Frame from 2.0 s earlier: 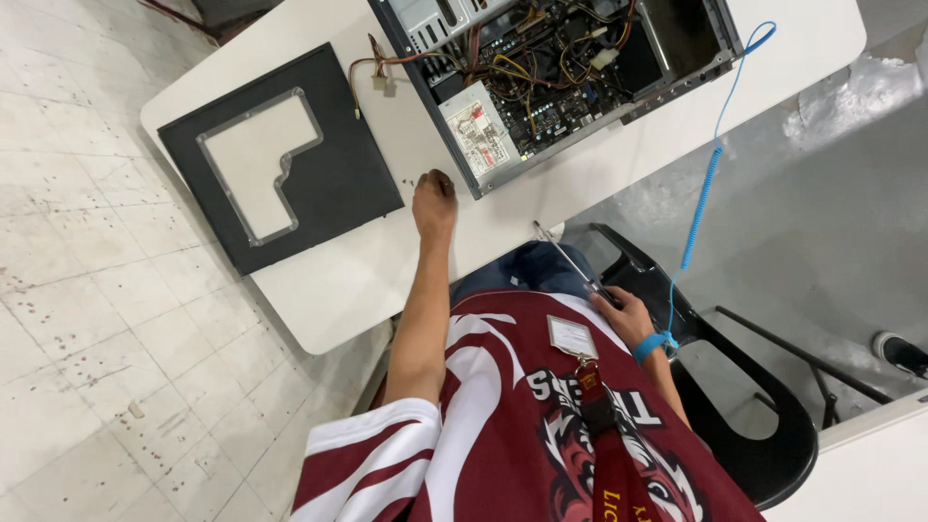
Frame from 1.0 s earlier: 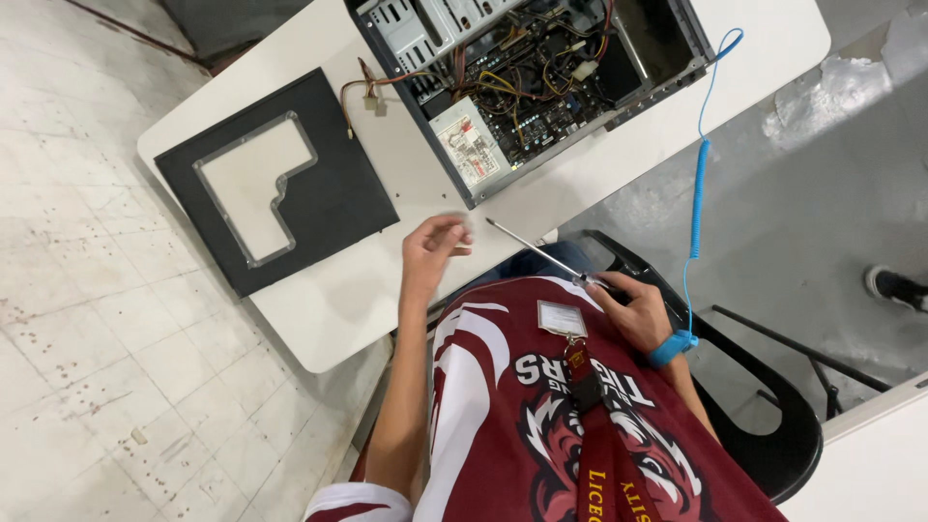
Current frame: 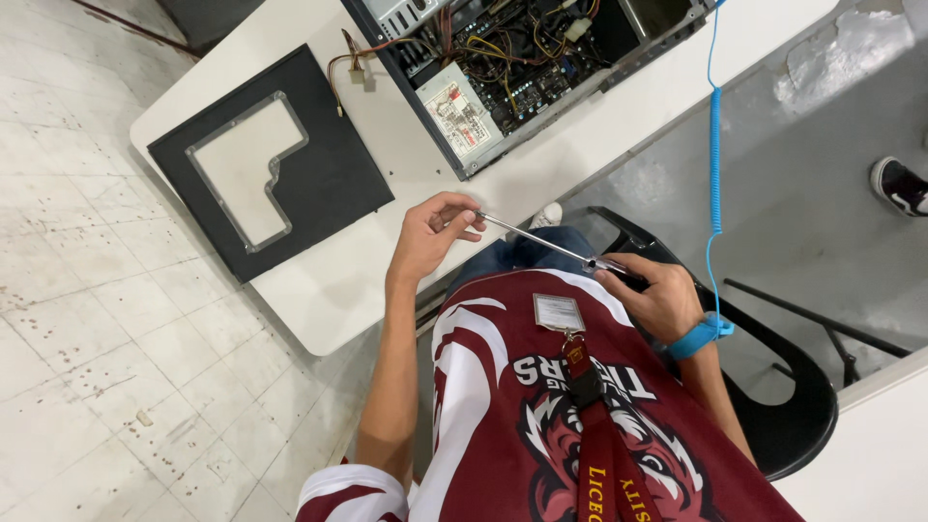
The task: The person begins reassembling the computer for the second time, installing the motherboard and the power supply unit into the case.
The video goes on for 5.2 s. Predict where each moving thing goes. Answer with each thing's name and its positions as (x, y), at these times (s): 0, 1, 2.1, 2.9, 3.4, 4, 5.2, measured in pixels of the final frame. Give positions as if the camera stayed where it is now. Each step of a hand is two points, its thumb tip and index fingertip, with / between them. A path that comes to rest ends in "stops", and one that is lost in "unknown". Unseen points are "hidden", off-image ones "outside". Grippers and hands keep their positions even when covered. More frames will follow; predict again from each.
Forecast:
dark-handled screwdriver: (577, 258) (605, 248) (631, 233) (632, 232) (634, 232) (626, 231) (578, 211)
small metal screw: (478, 215) (519, 204) (507, 157) stops
left hand: (474, 214)/(479, 206) (514, 204)/(514, 195) (500, 164)/(495, 168) stops
right hand: (599, 270)/(602, 255) (627, 259)/(626, 250) (654, 238)/(649, 243) (652, 238)/(648, 242) (654, 236)/(648, 243) (648, 236)/(644, 243) (601, 218)/(595, 230)

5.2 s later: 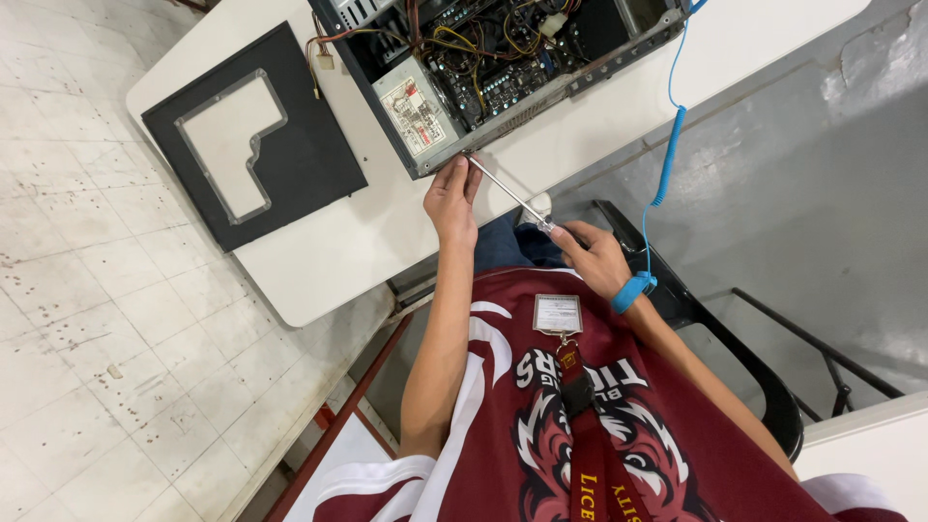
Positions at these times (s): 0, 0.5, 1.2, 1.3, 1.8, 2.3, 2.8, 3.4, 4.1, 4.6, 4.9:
dark-handled screwdriver: (534, 216) (524, 227) (519, 223) (521, 223) (516, 229) (510, 232) (511, 235) (513, 235) (516, 233) (520, 229) (527, 220)
left hand: (462, 159)/(461, 157) (473, 162)/(480, 161) (483, 167)/(492, 168) (483, 173)/(493, 166) (438, 154)/(444, 144) (451, 101)/(412, 51) (456, 104)/(412, 54) (500, 255)/(519, 233) (514, 234)/(519, 230) (518, 231)/(519, 225) (532, 221)/(536, 218)
right hand: (553, 227)/(551, 236) (546, 239)/(540, 243) (539, 228)/(535, 251) (540, 225)/(538, 239) (522, 251)/(533, 245) (513, 256)/(525, 252) (520, 243)/(525, 255) (526, 241)/(521, 258) (543, 248)/(543, 252) (544, 255)/(544, 259) (537, 246)/(555, 229)

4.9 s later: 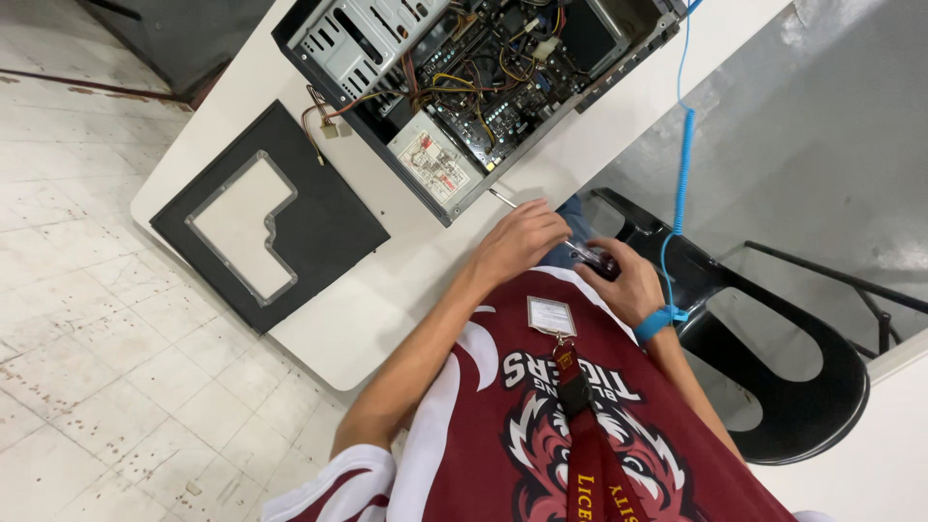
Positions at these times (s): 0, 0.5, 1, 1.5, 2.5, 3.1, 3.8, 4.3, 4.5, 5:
dark-handled screwdriver: (560, 238) (579, 261) (584, 265) (576, 261) (530, 275) (547, 281) (565, 272) (552, 254) stops
small metal screw: (490, 190) (472, 204) (453, 219) (434, 234) (435, 239) (448, 241) (491, 214) (491, 187) stops
left hand: (566, 238)/(570, 234) (492, 202)/(495, 195) (497, 193)/(503, 195) (430, 242)/(430, 244) (436, 247)/(429, 231) (448, 242)/(448, 232) (493, 231)/(490, 204) (505, 205)/(512, 203) stops
right hand: (577, 261)/(588, 239) (593, 276)/(595, 269) (598, 280)/(601, 277) (583, 266)/(590, 265) (551, 294)/(554, 274) (571, 300)/(571, 278) (585, 288)/(584, 282) (574, 270)/(564, 277) (574, 266)/(563, 276) (566, 271)/(568, 266)

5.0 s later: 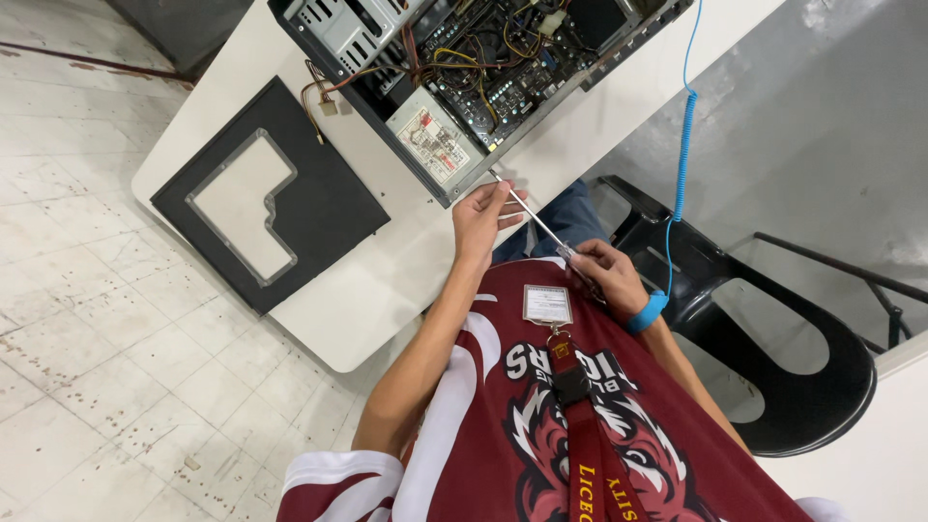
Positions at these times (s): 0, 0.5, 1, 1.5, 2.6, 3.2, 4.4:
dark-handled screwdriver: (552, 239) (550, 242) (557, 240) (552, 240) (550, 243) (565, 252) (574, 254)
left hand: (505, 184)/(513, 184) (514, 188)/(514, 190) (515, 185)/(528, 178) (512, 188)/(526, 179) (494, 173)/(501, 164) (491, 172)/(497, 165) (511, 192)/(509, 182)
right hand: (568, 258)/(570, 253) (565, 250)/(558, 271) (567, 266)/(574, 263) (578, 245)/(566, 265) (564, 252)/(561, 276) (593, 266)/(582, 286) (601, 263)/(595, 273)

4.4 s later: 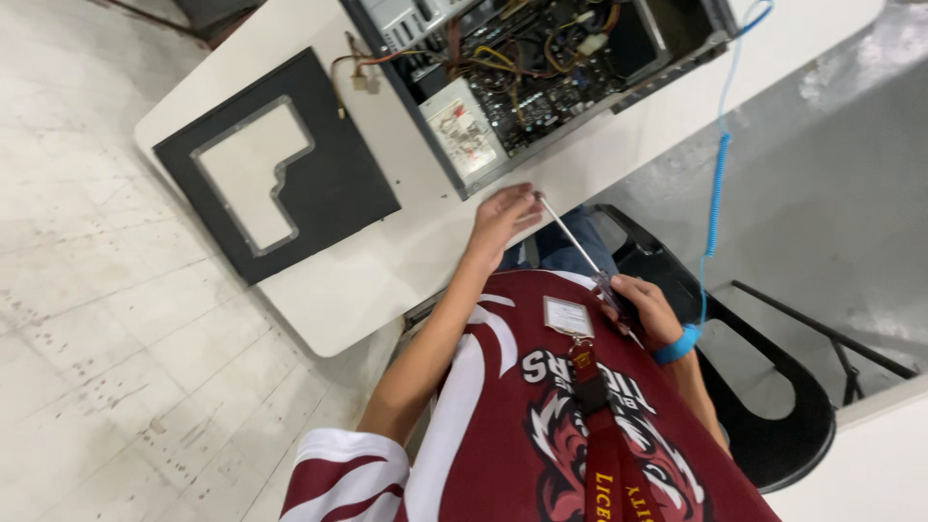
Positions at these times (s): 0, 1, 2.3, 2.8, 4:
dark-handled screwdriver: (589, 262) (545, 213) (543, 185) stops
left hand: (534, 194)/(533, 185) (484, 226)/(480, 208) (498, 256)/(455, 239) (496, 255)/(454, 239) (387, 231)/(388, 233)
right hand: (610, 277)/(602, 286) (587, 210)/(591, 197) (621, 194)/(623, 147) (602, 172)/(613, 166) (578, 227)/(573, 213)

